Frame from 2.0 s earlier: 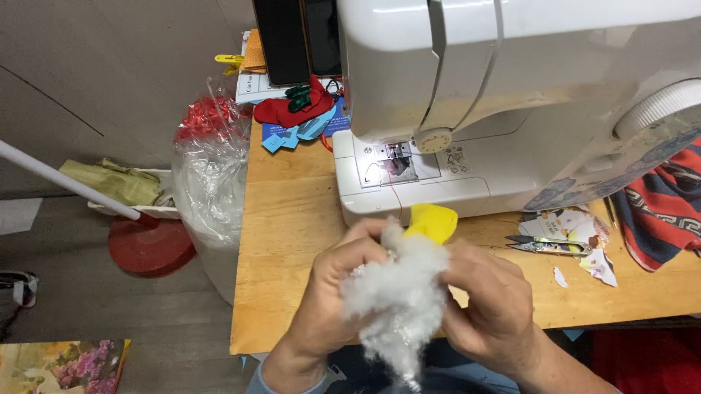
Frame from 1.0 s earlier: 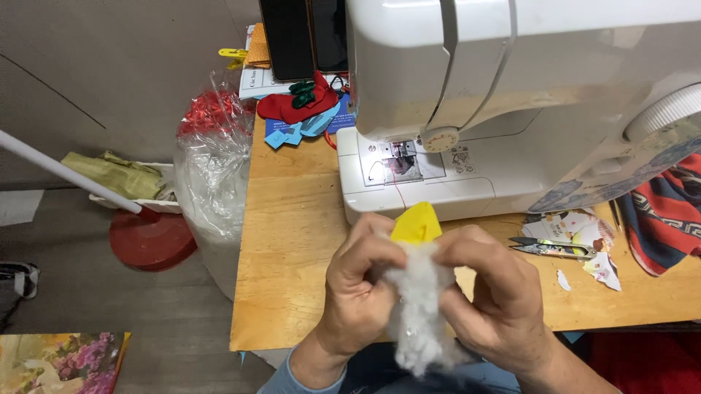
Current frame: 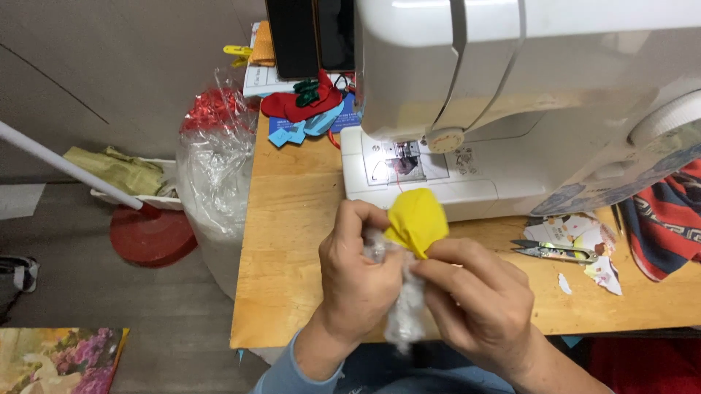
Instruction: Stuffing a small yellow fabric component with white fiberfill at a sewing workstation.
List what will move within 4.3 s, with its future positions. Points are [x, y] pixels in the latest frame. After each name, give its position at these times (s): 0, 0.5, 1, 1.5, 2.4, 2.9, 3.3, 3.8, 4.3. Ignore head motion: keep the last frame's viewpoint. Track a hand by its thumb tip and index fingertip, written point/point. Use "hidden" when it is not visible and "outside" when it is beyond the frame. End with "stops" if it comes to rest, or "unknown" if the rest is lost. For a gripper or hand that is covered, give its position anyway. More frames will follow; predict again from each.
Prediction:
small yellow fabric pouch: [416, 221] [432, 216] [426, 204] [424, 205] [410, 219] [403, 229] [411, 210] [416, 216] [404, 227]
wad of white fiberfill: [404, 300] [403, 300] [407, 293] [407, 289] [394, 312] [370, 292] [394, 278] [393, 282] [376, 272]
left hand: [391, 250]/[380, 226] [410, 251]/[404, 226] [406, 229]/[400, 225] [401, 240]/[393, 215] [409, 245]/[391, 221] [396, 253]/[374, 237] [402, 252]/[392, 222] [404, 259]/[387, 217] [387, 259]/[369, 238]
right hand: [425, 274]/[418, 269] [442, 268]/[440, 265] [427, 277]/[427, 245] [437, 257]/[441, 246] [418, 287]/[413, 258] [412, 291]/[395, 283] [427, 255]/[417, 258] [427, 279]/[408, 258] [410, 287]/[407, 280]

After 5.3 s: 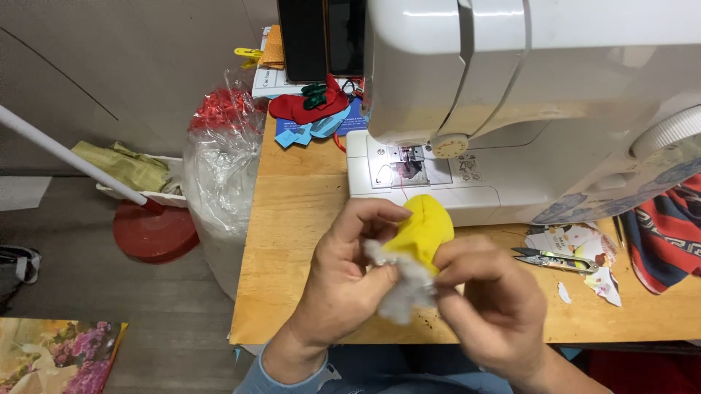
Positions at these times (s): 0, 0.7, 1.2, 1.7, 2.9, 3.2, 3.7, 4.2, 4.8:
small yellow fabric pouch: [422, 230] [423, 215] [413, 226] [423, 229] [413, 267] [435, 258] [425, 262] [430, 252] [441, 252]
wad of white fiberfill: [403, 281] [418, 264] [396, 260] [406, 271] [407, 255] [407, 251] hidden hidden hidden
left hand: [406, 264]/[403, 219] [405, 259]/[417, 243] [402, 235]/[389, 227] [413, 283]/[404, 250] [408, 270]/[412, 233] [394, 250]/[383, 232] [414, 258]/[408, 244] [408, 254]/[408, 273] [414, 275]/[417, 260]
right hand: [441, 286]/[446, 281] [448, 261]/[458, 253] [423, 276]/[421, 275] [427, 275]/[431, 280] [400, 324]/[406, 223] [430, 301]/[427, 232] [437, 286]/[399, 234] [444, 254]/[420, 220] [459, 236]/[439, 221]

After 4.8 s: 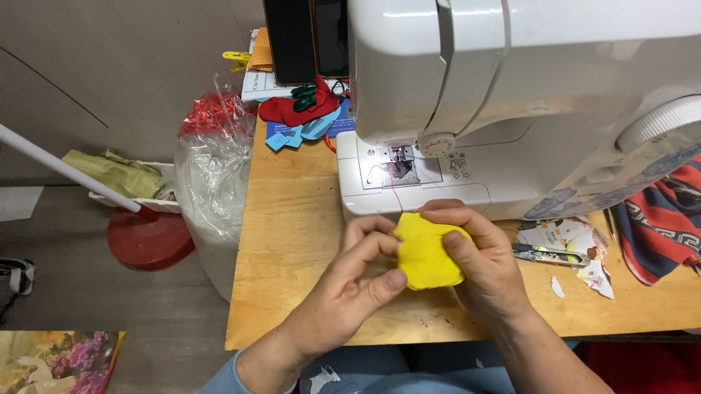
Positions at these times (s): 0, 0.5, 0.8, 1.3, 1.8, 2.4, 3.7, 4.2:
small yellow fabric pouch: [430, 252] [434, 265] [418, 265] [424, 270] [426, 285] [433, 296] [448, 294] [455, 290]
left hand: [403, 276]/[407, 261] [397, 284]/[395, 262] [408, 295]/[399, 259] [400, 281]/[409, 253] [409, 252]/[403, 259] [406, 270]/[425, 273] [422, 321]/[407, 315] [423, 305]/[434, 299]
right hand: [448, 234]/[428, 221] [444, 296]/[422, 233] [421, 312]/[397, 228] [455, 237]/[393, 252] [456, 240]/[387, 245] [445, 272]/[396, 274] [425, 326]/[433, 276] [426, 319]/[437, 277]

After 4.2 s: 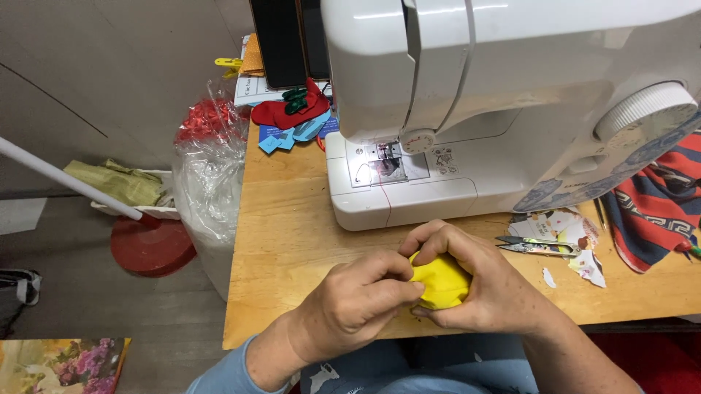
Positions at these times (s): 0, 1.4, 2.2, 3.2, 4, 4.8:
small yellow fabric pouch: [440, 281] [429, 266] [401, 272] [388, 271] [361, 272] [348, 266]
left hand: [409, 297]/[420, 290] [413, 283]/[416, 245] [392, 269]/[388, 251] [395, 299]/[379, 277] [364, 303]/[348, 294] [266, 194]/[251, 176]
right hand: [414, 310]/[423, 269] [415, 281]/[414, 240] [414, 254]/[379, 254] [404, 263]/[380, 237] [366, 291]/[351, 246] [349, 285]/[343, 243]

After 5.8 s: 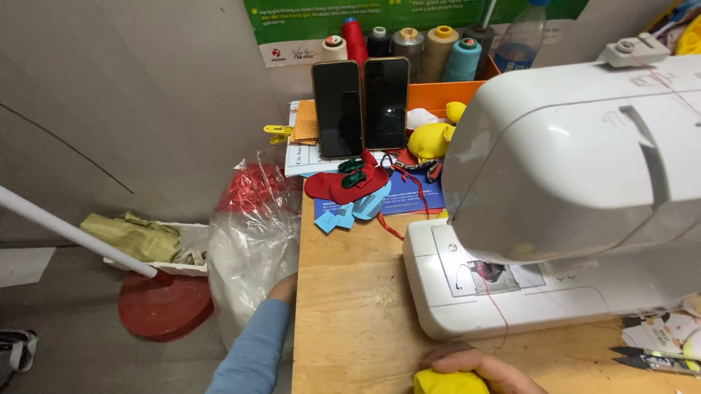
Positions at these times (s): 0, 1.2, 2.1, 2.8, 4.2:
small yellow fabric pouch: [450, 384] outside hidden outside outside
wad of white fiberfill: hidden [240, 265] outside outside outside
left hand: [323, 275]/[322, 267] [243, 274]/[226, 257] outside [261, 258]/[259, 241] outside/[417, 375]
right hand: outside/[436, 369] outside/[460, 361] outside outside/[621, 374] outside

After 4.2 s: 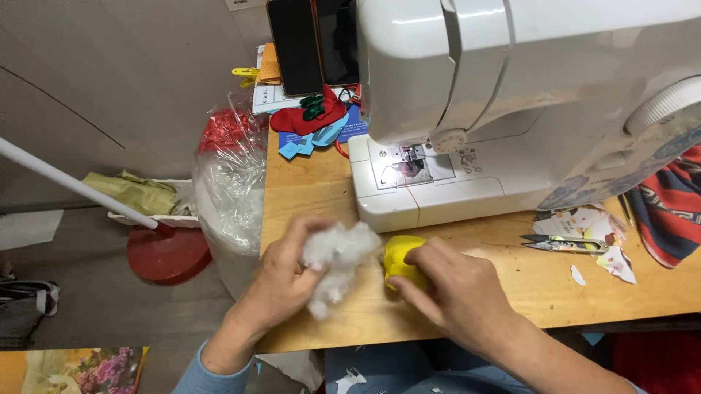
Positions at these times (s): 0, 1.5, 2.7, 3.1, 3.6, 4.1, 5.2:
small yellow fabric pouch: [405, 263] [409, 256] [423, 244] [404, 261] [415, 234] [408, 240] [428, 261]
wad of white fiberfill: [337, 260] [398, 275] [399, 306] [403, 331] [417, 289] [400, 263] [424, 300]
left hand: [330, 257]/[331, 227] [413, 281]/[393, 244] [400, 272]/[413, 241] [394, 274]/[382, 272] [405, 287]/[426, 265] [417, 258]/[389, 240] [456, 262]/[438, 231]
right hand: [395, 279]/[415, 272] [415, 287]/[423, 292] [438, 276]/[448, 282] [421, 301]/[430, 301] [442, 269]/[448, 273] [427, 280]/[437, 284] [467, 294]/[469, 258]

